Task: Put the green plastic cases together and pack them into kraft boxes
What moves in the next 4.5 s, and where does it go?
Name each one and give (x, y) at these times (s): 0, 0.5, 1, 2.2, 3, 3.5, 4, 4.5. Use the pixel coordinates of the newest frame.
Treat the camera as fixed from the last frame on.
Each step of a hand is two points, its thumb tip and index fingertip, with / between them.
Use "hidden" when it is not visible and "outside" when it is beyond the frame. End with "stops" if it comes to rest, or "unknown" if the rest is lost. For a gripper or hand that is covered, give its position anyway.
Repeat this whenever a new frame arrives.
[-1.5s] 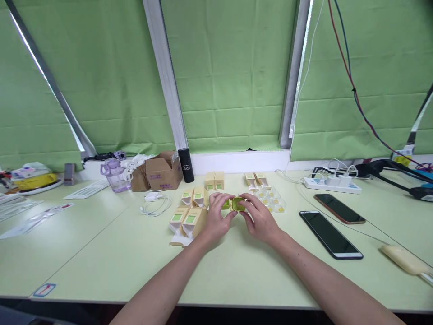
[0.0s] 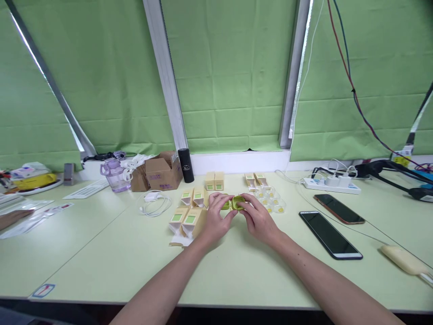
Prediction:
left hand: (236, 209)/(235, 198) (233, 211)/(238, 197) (231, 208)/(232, 197) (232, 208)/(224, 195) (231, 209)/(225, 195) (232, 210)/(227, 196) (230, 211)/(228, 197) (231, 214)/(232, 200)
right hand: (244, 210)/(235, 205) (247, 200)/(245, 208) (251, 199)/(248, 203) (248, 209)/(244, 204) (248, 200)/(247, 199) (245, 206)/(245, 198) (242, 204)/(243, 200) (241, 206)/(241, 202)

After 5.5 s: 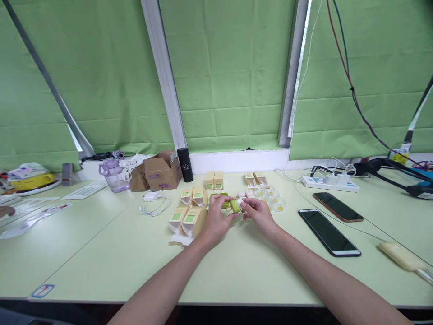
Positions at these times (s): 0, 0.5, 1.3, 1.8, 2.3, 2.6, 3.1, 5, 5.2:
left hand: (236, 214)/(233, 201) (236, 213)/(234, 200) (236, 208)/(235, 193) (236, 204)/(235, 193) (238, 205)/(237, 196) stops

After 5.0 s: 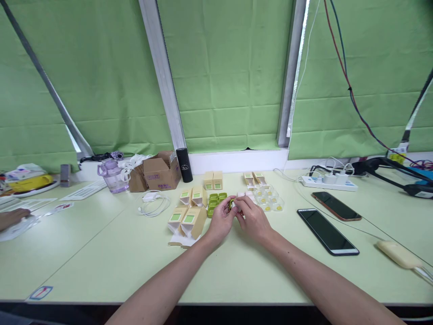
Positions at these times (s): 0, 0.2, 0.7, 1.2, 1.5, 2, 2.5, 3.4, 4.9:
green plastic case: (231, 204) (231, 204) (232, 204) (235, 200) (236, 203) (236, 206) (228, 196) stops
white plastic insert: (235, 205) (236, 205) (236, 203) (241, 196) hidden hidden hidden hidden hidden
clear plastic cover with yellow spot: hidden hidden hidden hidden hidden hidden (265, 203) (237, 218) (241, 202)
left hand: (240, 206)/(237, 196) (240, 205)/(236, 195) (239, 207)/(235, 194) (228, 205)/(228, 191) (230, 207)/(236, 197) (234, 210)/(237, 200) (230, 197)/(227, 194) (225, 193)/(227, 196) (225, 194)/(227, 197)
right hand: (239, 209)/(232, 204) (239, 211)/(231, 199) (239, 209)/(237, 198) (241, 199)/(243, 194) (242, 198)/(242, 197) (242, 197)/(241, 204) (268, 204)/(267, 204) (243, 224)/(235, 208) (242, 204)/(243, 196)

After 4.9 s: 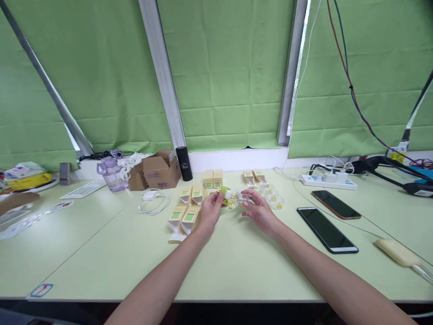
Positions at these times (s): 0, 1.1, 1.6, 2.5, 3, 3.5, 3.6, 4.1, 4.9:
green plastic case: (225, 193) (230, 197) (232, 198) (235, 202) (236, 200) (237, 199) (238, 198) (241, 198) (234, 202)
left hand: (225, 192)/(227, 195) (233, 197)/(232, 198) (235, 199)/(233, 198) (233, 198)/(231, 195) (236, 206)/(232, 195) (237, 206)/(233, 195) (237, 206)/(232, 194) (236, 205)/(233, 196) (237, 210)/(234, 197)
right hand: (242, 202)/(243, 194) (239, 206)/(239, 198) (237, 209)/(237, 199) (237, 210)/(239, 196) (239, 205)/(241, 195) (242, 201)/(241, 195) (244, 199)/(241, 193) (248, 196)/(243, 193) (244, 203)/(246, 190)

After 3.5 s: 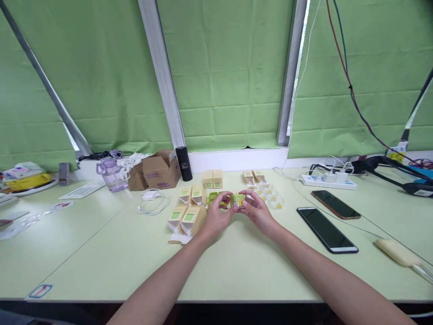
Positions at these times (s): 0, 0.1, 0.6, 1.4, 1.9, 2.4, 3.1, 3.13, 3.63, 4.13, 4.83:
green plastic case: (237, 200) (237, 199) (241, 198) (233, 202) (235, 209) (236, 211) stops
clear plastic cover with yellow spot: (239, 203) (240, 201) (243, 200) (236, 207) (236, 215) (237, 216) (237, 220) stops
small kraft box with green label: (247, 177) (247, 177) (247, 177) (247, 177) (247, 177) (247, 177) (247, 177) (247, 177) (247, 176) (246, 174) (221, 183)
left hand: (237, 206)/(232, 195) (237, 206)/(232, 194) (236, 205)/(233, 196) (237, 210)/(234, 197) (237, 217)/(237, 203) (238, 219)/(238, 206) (239, 221)/(239, 208) (239, 221)/(239, 209) (230, 205)/(231, 201) (227, 202)/(231, 200) (223, 190)/(227, 186)
right hand: (242, 201)/(241, 195) (244, 199)/(241, 193) (247, 196)/(243, 193) (243, 203)/(246, 190) (249, 197)/(250, 191) (249, 196)/(250, 192) (255, 194)/(252, 189) (255, 194)/(252, 189) (249, 186)/(247, 186) (247, 185)/(244, 183) (239, 214)/(223, 206)

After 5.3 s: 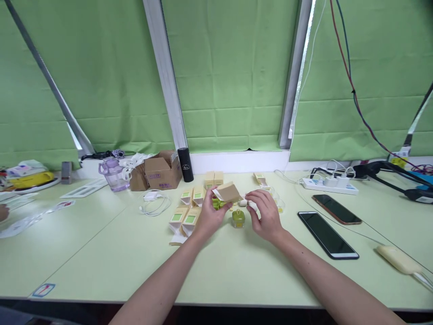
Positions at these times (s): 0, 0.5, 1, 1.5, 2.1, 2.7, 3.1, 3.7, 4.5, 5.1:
small kraft box with green label: (228, 192) (239, 203) (236, 195) (227, 184) (233, 192) (236, 192) (236, 192) stops
left hand: (231, 201)/(220, 188) (226, 208)/(233, 202) (237, 206)/(233, 192) (226, 195)/(221, 181) (226, 193)/(222, 186) (230, 201)/(231, 192) (235, 206)/(233, 193) (235, 205)/(234, 193) (235, 205)/(234, 195) (236, 209)/(236, 193)
right hand: (250, 207)/(243, 199) (251, 207)/(246, 192) (246, 208)/(249, 191) (246, 209)/(241, 194) (245, 207)/(238, 195) (245, 206)/(241, 194) stops

